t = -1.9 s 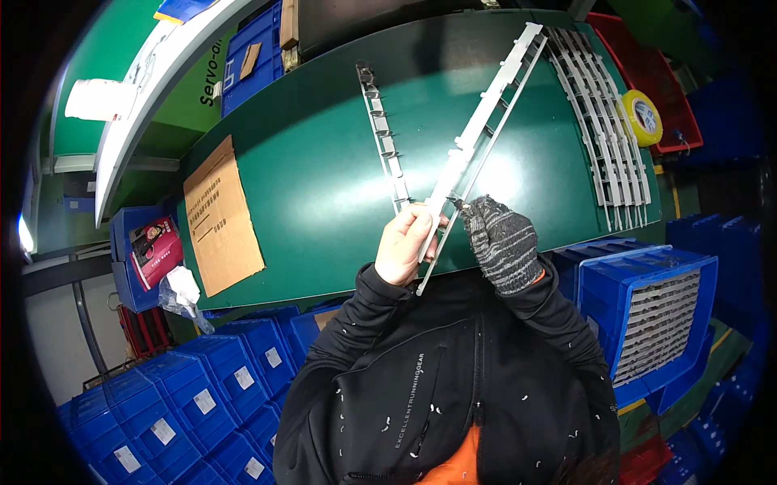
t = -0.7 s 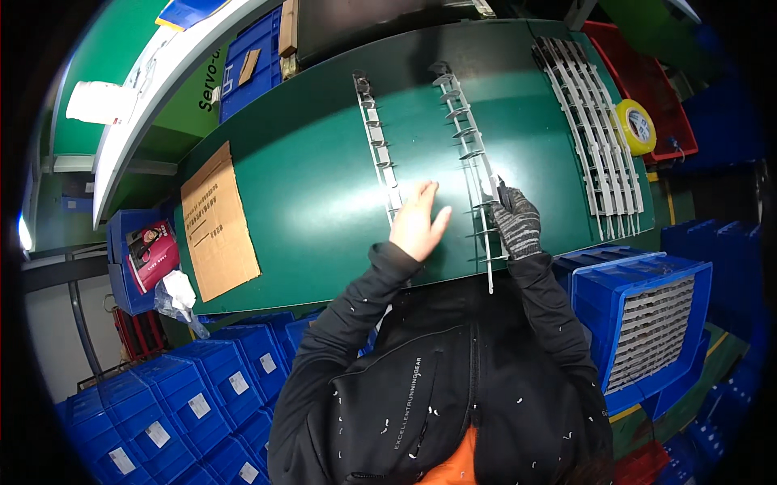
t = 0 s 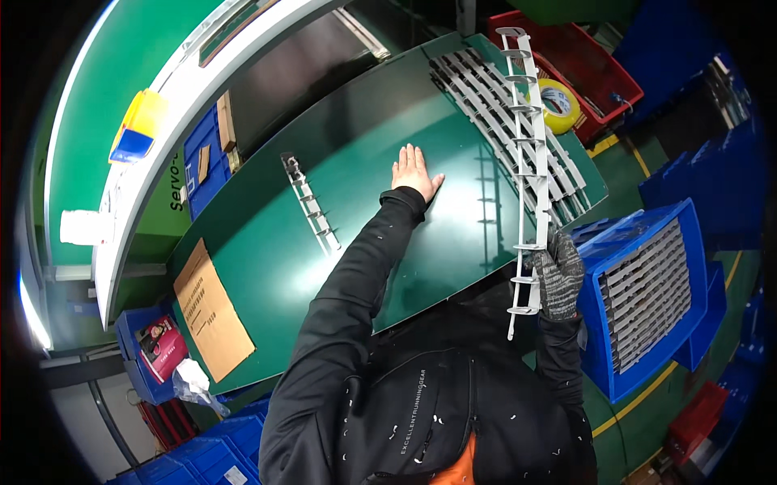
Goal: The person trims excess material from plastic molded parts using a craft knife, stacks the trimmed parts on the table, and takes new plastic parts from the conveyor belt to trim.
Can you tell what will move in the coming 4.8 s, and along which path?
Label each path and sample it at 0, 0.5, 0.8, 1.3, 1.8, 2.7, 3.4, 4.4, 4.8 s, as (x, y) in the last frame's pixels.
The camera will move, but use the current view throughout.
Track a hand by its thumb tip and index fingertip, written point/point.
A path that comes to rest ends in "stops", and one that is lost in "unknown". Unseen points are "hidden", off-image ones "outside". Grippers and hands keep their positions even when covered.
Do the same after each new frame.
long white ribbed plastic part: (532, 176) (521, 172) (456, 132) (401, 173) (418, 173) (380, 198) (365, 236) (364, 210) (381, 188)
long white ribbed plastic part: (322, 230) (322, 230) (322, 230) (339, 226) (297, 240) (320, 241) (351, 244) (363, 212) (379, 190)
left hand: (440, 176)/(414, 148) (498, 338)/(503, 332) (349, 244)/(332, 227) (362, 262)/(348, 257) (317, 279)/(312, 270) (334, 292)/(327, 277) (355, 270)/(360, 253) (386, 263)/(387, 257) (405, 199)/(388, 195)
right hand: (538, 249)/(542, 231) (533, 253)/(535, 235) (476, 229)/(479, 209) (441, 229)/(441, 212) (446, 209)/(454, 196) (415, 234)/(421, 221) (397, 264)/(393, 261) (407, 263)/(412, 238) (419, 262)/(423, 232)

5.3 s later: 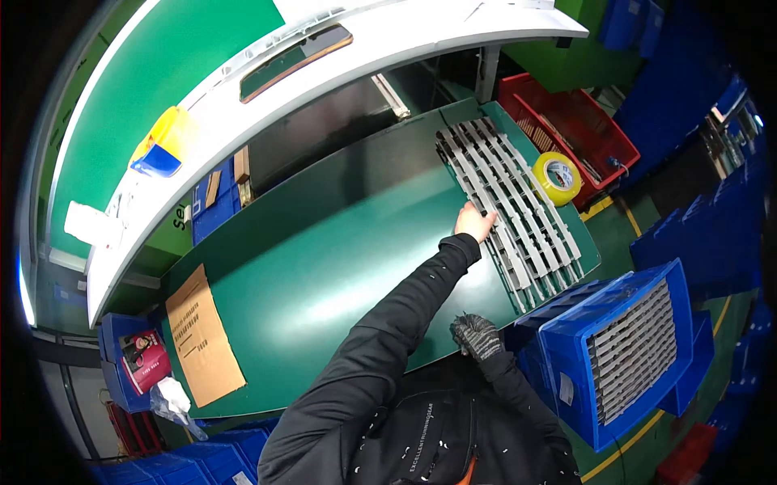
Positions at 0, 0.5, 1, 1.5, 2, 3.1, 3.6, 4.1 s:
long white ribbed plastic part: hidden (287, 112) (287, 112) (288, 102) (316, 93) (318, 303) (335, 312) (354, 364)
small craft knife: hidden hidden hidden hidden hidden (432, 319) (420, 296) (407, 287)
left hand: (492, 213)/(473, 207) (351, 187)/(346, 186) (282, 150)/(272, 145) (276, 135)/(274, 122) (324, 114)/(329, 100) (326, 318)/(317, 305) (340, 326)/(341, 305) (347, 357)/(364, 334)
right hand: (457, 324)/(457, 330) (483, 314)/(482, 318) (487, 318)/(486, 325) (487, 319)/(487, 329) (488, 320)/(487, 331) (427, 324)/(425, 326) (419, 307)/(411, 309) (392, 299)/(389, 297)

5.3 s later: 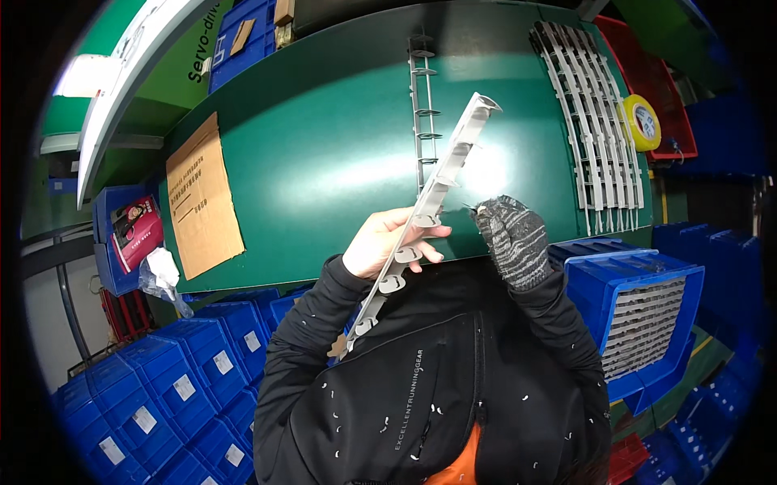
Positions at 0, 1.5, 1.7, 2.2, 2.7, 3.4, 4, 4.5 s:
long white ribbed plastic part: (419, 227) (476, 207) (468, 196) (480, 208) (465, 190) (469, 204) (450, 190) (471, 168)
small craft knife: (478, 211) hidden hidden (496, 198) (532, 192) (497, 185) (473, 193) (486, 179)
left hand: (417, 223)/(436, 209) (419, 237)/(432, 213) (416, 236)/(433, 210) (426, 245)/(446, 218) (426, 226)/(433, 222) (435, 243)/(439, 234) (439, 241)/(435, 225) (451, 223)/(448, 208)
right hand: (479, 219)/(481, 210) (588, 157)/(559, 141) (553, 171)/(536, 166) (499, 204)/(492, 196) (535, 192)/(528, 186) (504, 184)/(497, 184) (481, 200)/(482, 199) (473, 187)/(472, 186)

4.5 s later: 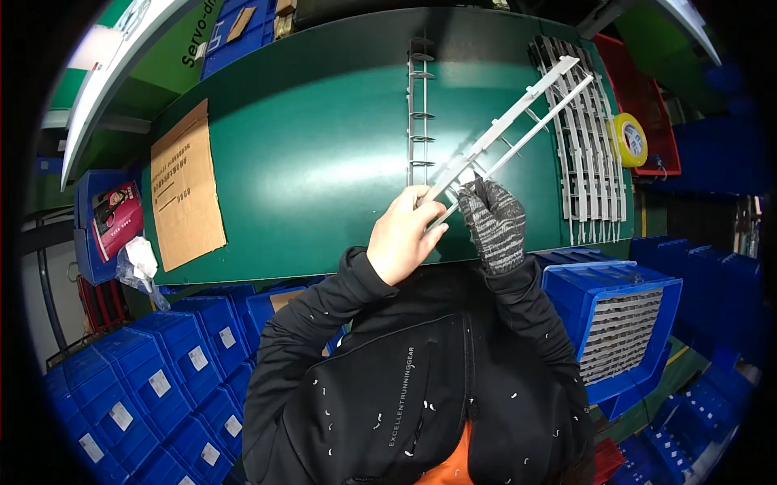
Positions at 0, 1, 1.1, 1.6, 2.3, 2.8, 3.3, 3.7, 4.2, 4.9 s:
long white ribbed plastic part: (465, 173) (459, 147) (465, 138) (538, 150) (447, 148) (421, 153) (418, 148) (400, 147) (364, 133) (364, 133)
long white ribbed plastic part: (419, 127) (419, 127) (419, 127) (419, 127) (419, 127) (419, 127) (419, 127) (419, 127) (418, 129) (254, 200)
small craft knife: (478, 186) (439, 214) (473, 245) (479, 203) (484, 151) (424, 213) (422, 208) (431, 185) (440, 193) (455, 205)
left hand: (441, 227)/(439, 212) (417, 200)/(417, 203) (417, 203)/(411, 207) (414, 231)/(417, 231) (402, 211)/(411, 189) (379, 201)/(399, 191) (376, 199)/(397, 186) (359, 197)/(382, 186) (347, 191)/(351, 182) (199, 91)/(209, 71)
right hand: (465, 193)/(464, 191) (441, 229)/(434, 236) (475, 226)/(456, 242) (481, 197)/(477, 185) (484, 153)/(473, 153) (429, 220)/(428, 223) (428, 220)/(432, 213) (434, 193)/(439, 188) (423, 192)/(430, 182) (440, 216)/(434, 209)

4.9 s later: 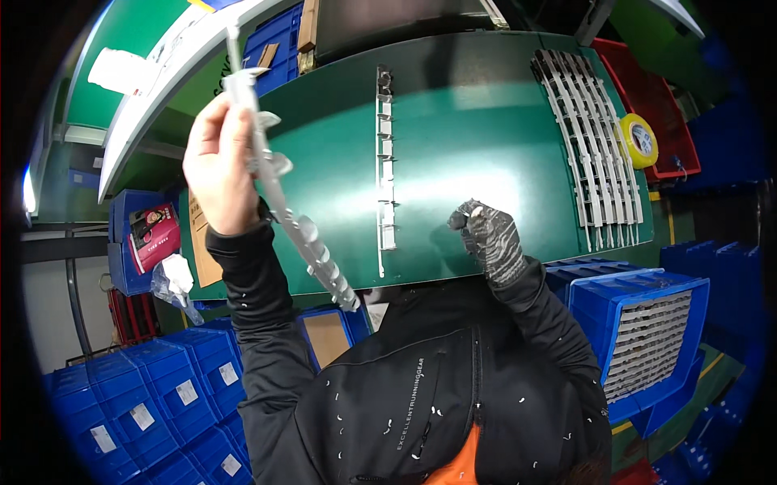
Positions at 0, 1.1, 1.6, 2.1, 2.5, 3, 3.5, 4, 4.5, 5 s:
long white ribbed plastic part: (285, 212) (384, 282) (368, 279) (282, 220) (396, 210) (407, 243) (395, 237) (395, 240) (395, 241) (405, 230)
small craft knife: (466, 216) (508, 197) (450, 223) (472, 212) (462, 213) (448, 216) (432, 218) (454, 201) (441, 209) (446, 184)
left hand: (238, 120)/(245, 104) (427, 207)/(434, 224) (401, 203)/(400, 209) (131, 275)/(143, 282) (236, 246)/(262, 254) (418, 192)/(448, 225) (395, 183)/(422, 196) (396, 190)/(422, 203) (396, 188)/(421, 202) (407, 199)/(408, 202)
right hand: (453, 227)/(448, 221) (498, 199)/(497, 204) (441, 222)/(446, 227) (454, 219)/(447, 216) (540, 158)/(531, 155) (470, 153)/(468, 151) (433, 228)/(438, 223) (455, 212)/(458, 211) (446, 222)/(448, 217) (455, 196)/(453, 196)

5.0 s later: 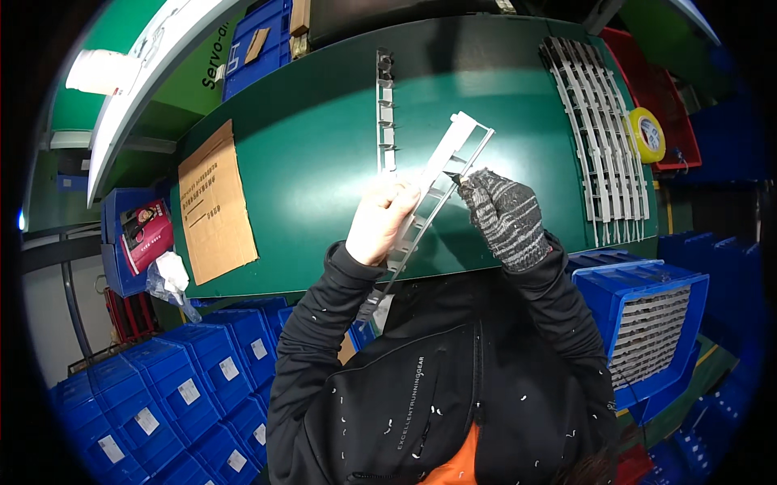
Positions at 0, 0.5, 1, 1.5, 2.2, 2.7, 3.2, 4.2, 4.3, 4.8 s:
long white ribbed plastic part: (387, 145) (387, 145) (387, 145) (387, 145) (387, 145) (387, 145) (387, 145) (397, 153) (406, 160) (421, 176)
long white ribbed plastic part: (413, 228) (415, 228) (426, 231) (486, 165) (468, 146) (468, 152) (467, 139) (453, 154) (448, 159) (452, 172)
small craft knife: (458, 179) (459, 188) (490, 174) (476, 189) (457, 210) (460, 222) (453, 206) (472, 187) (472, 186) (476, 198)
left hand: (415, 195)/(415, 198) (426, 196)/(415, 215) (440, 199)/(430, 216) (391, 227)/(395, 238) (415, 198)/(415, 227) (414, 197)/(418, 226) (429, 207)/(439, 219) (401, 202)/(401, 191) (407, 206)/(409, 194) (416, 216)/(422, 202)
right hand: (467, 193)/(464, 192) (470, 196)/(464, 188) (483, 187)/(472, 191) (606, 112)/(593, 107) (469, 219)/(464, 216) (469, 230)/(464, 227) (467, 215)/(466, 213) (462, 202)/(460, 193) (461, 204)/(455, 200) (467, 216)/(458, 207)

